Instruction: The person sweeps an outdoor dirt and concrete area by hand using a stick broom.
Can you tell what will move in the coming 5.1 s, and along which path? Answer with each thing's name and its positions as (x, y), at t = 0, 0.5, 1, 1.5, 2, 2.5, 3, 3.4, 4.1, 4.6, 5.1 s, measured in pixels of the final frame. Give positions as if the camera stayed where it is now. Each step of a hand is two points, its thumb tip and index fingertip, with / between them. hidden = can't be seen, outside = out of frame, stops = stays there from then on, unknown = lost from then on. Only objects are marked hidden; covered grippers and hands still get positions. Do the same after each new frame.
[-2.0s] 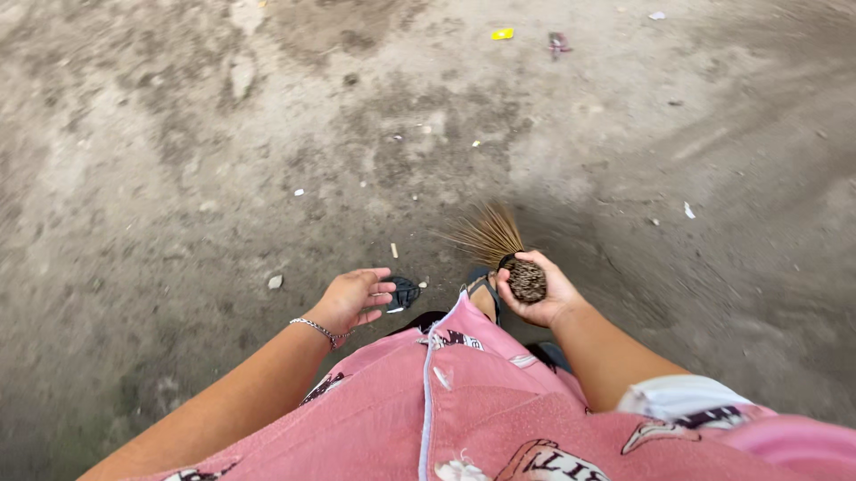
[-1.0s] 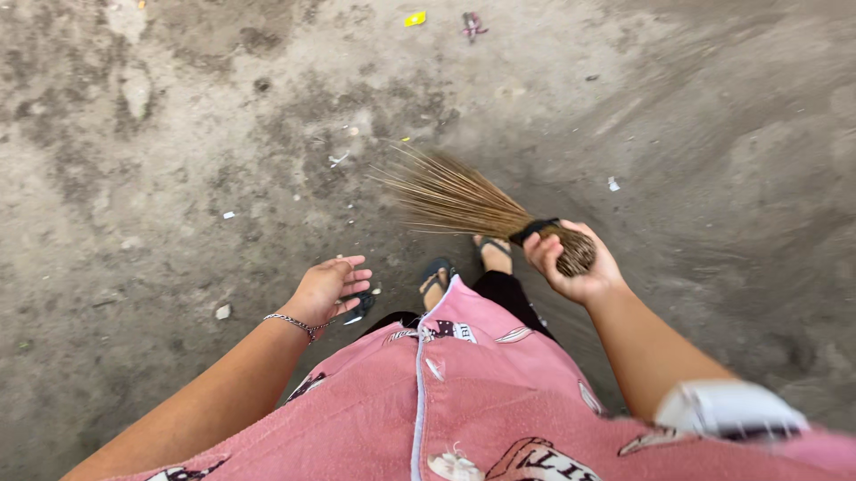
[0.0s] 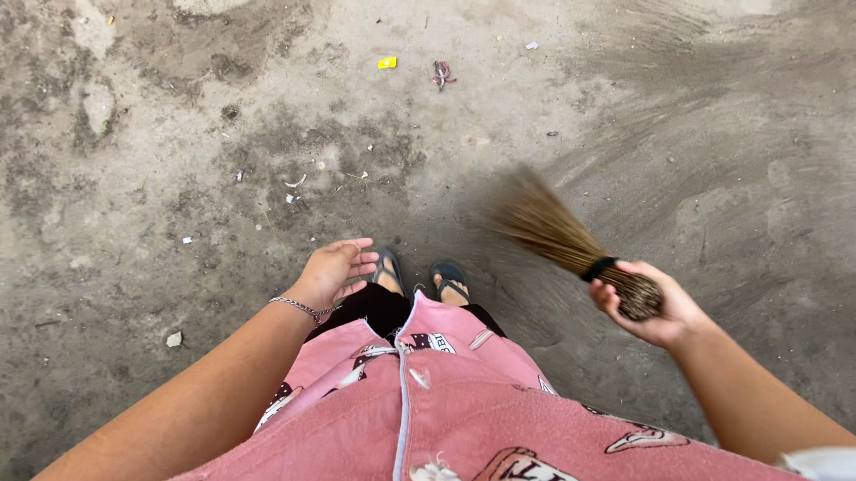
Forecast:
stick broom with black binding: (578, 251) (391, 190) (464, 137) (298, 113) (574, 96) outside outside outside outside outside outside
small yellow wrapper: (387, 63) (387, 63) (387, 63) (387, 63) (387, 63) (387, 63) (387, 63) outside (60, 44) stops
left hand: (353, 249)/(371, 244) (222, 196)/(242, 192) (214, 139)/(235, 141) (234, 136)/(249, 140) (295, 74)/(309, 81) (340, 16)/(350, 29) outside outside outside outside outside
right hand: (623, 263)/(598, 270) (375, 178)/(378, 188) (467, 141)/(471, 149) (322, 107)/(322, 127) (592, 84)/(579, 104) outside/(481, 10) outside outside outside outside outside

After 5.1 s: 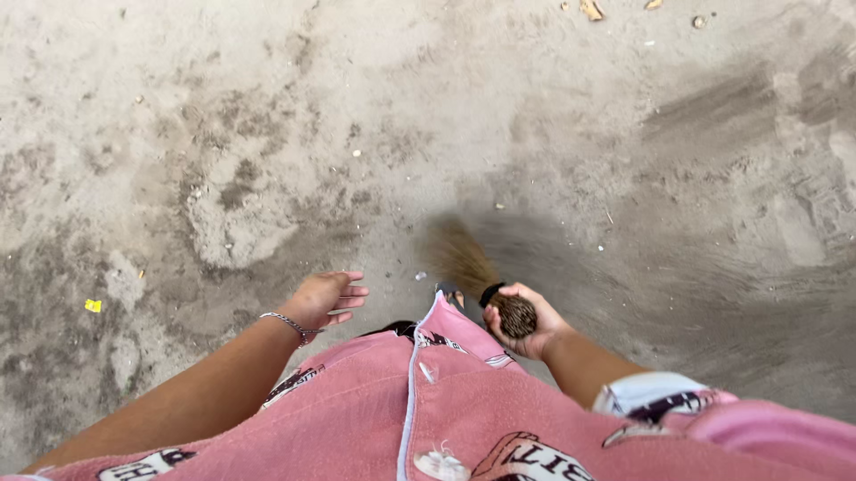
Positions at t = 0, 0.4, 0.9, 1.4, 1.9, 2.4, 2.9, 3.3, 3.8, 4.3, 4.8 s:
stick broom with black binding: (481, 281) (595, 239) (626, 200) (751, 184) (512, 102) (798, 59) outside outside outside outside outside
left hand: (346, 277)/(362, 278) (404, 207)/(419, 209) (458, 201)/(466, 209) (423, 169)/(434, 175) (350, 111)/(363, 122) (454, 28)/(468, 39) outside outside outside outside outside
right hand: (507, 284)/(495, 297) (628, 255)/(602, 263) (633, 197)/(622, 212) (766, 178)/(744, 199) (531, 101)/(522, 122) (824, 41)/(795, 68) outside outside outside outside outside

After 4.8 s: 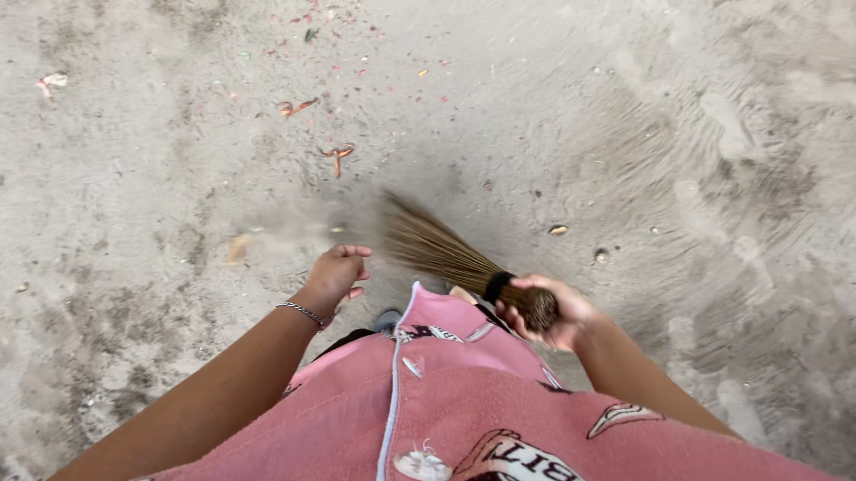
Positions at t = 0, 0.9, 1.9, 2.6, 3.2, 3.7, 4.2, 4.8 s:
stick broom with black binding: (468, 267) (566, 196) (389, 93) (274, 31) (202, 29) (234, 33) (84, 71) (38, 153)
left hand: (360, 266)/(369, 256) (300, 276)/(310, 268) (156, 236)/(168, 229) (121, 128)/(139, 126) (110, 143)/(126, 141) (19, 175)/(37, 171) outside outside
right hand: (516, 283)/(510, 285) (600, 203)/(588, 216) (395, 82)/(404, 95) (300, 6)/(308, 38) (201, 20)/(211, 37) (218, 35)/(232, 44) (104, 46)/(115, 76) (32, 149)/(46, 162)

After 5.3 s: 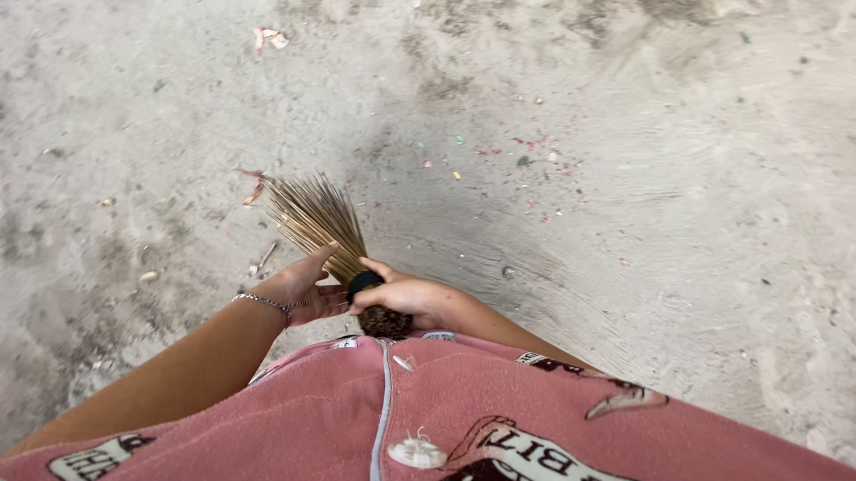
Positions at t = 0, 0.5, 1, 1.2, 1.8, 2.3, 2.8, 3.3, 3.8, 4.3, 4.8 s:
stick broom with black binding: (341, 254) (379, 160) (583, 90) (600, 37) (528, 109) (520, 122) (525, 37) (537, 37) (494, 31) (517, 24) (485, 65)
left hand: (334, 246)/(338, 272) (373, 156)/(373, 169) (594, 67)/(588, 89) outside/(627, 3) (478, 22)/(476, 49) (453, 37)/(461, 66) outside outside outside outside (459, 8)/(456, 30)
right hand: (353, 309)/(361, 262) (411, 270)/(439, 209) (614, 24)/(561, 56) outside (588, 30)/(560, 49) (599, 26)/(560, 57) outside outside (533, 72)/(488, 115) (556, 45)/(503, 83) (500, 241)/(553, 157)

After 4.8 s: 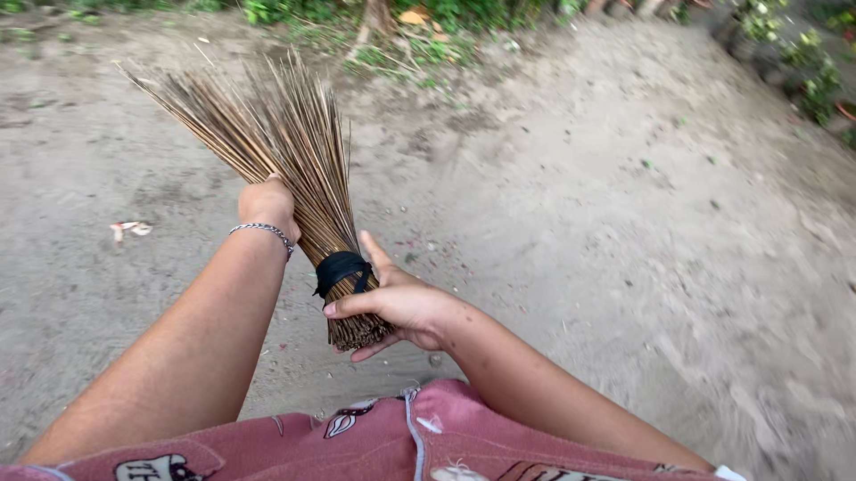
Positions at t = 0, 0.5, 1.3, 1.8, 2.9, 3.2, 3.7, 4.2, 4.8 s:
stick broom with black binding: (305, 200) (471, 180) (579, 214) (558, 241) (424, 179) (458, 153) (406, 159) (441, 120) (374, 144)
left hand: (279, 169)/(285, 183) (445, 188)/(429, 218) (459, 187)/(459, 196) (351, 193)/(354, 200) (296, 178)/(303, 184) (308, 170)/(314, 174) (324, 159)/(331, 164) (310, 166)/(317, 170) (225, 223)/(235, 225)
right hand: (341, 315)/(375, 246) (503, 178)/(486, 182) (583, 213)/(577, 227) (559, 230)/(547, 233) (423, 177)/(423, 190) (478, 145)/(470, 160) (407, 157)/(408, 169) (434, 122)/(438, 132) (385, 136)/(382, 151)

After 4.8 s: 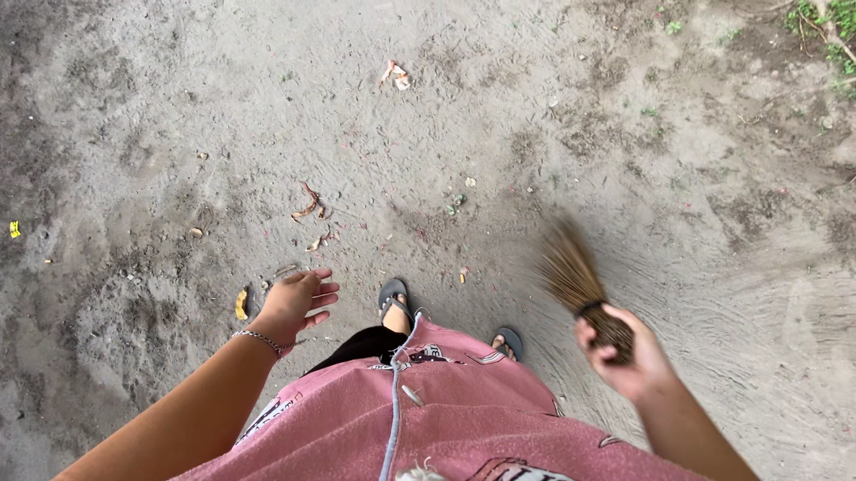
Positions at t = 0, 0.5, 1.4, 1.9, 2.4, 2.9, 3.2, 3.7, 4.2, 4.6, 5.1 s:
stick broom with black binding: (586, 297) (383, 235) (332, 185) (624, 225) (457, 86) (657, 121) (528, 82) (578, 48) outside outside outside
crumpled white and orange wrapper: (395, 75) (395, 75) (395, 75) (395, 75) (395, 75) (395, 75) (395, 75) (395, 75) (395, 75) (395, 75) outside
left hand: (314, 275)/(330, 274) (266, 230)/(283, 234) (231, 207)/(248, 209) (331, 141)/(346, 148) (349, 100)/(364, 106) (370, 62)/(386, 69) (334, 89)/(350, 95) (307, 59)/(322, 66) (261, 11)/(278, 21) outside outside
right hand: (608, 311)/(588, 312) (391, 228)/(383, 239) (369, 187)/(357, 200) (615, 215)/(608, 228) (504, 84)/(484, 97) (655, 96)/(649, 114) (536, 72)/(531, 91) (572, 27)/(569, 45) outside outside outside

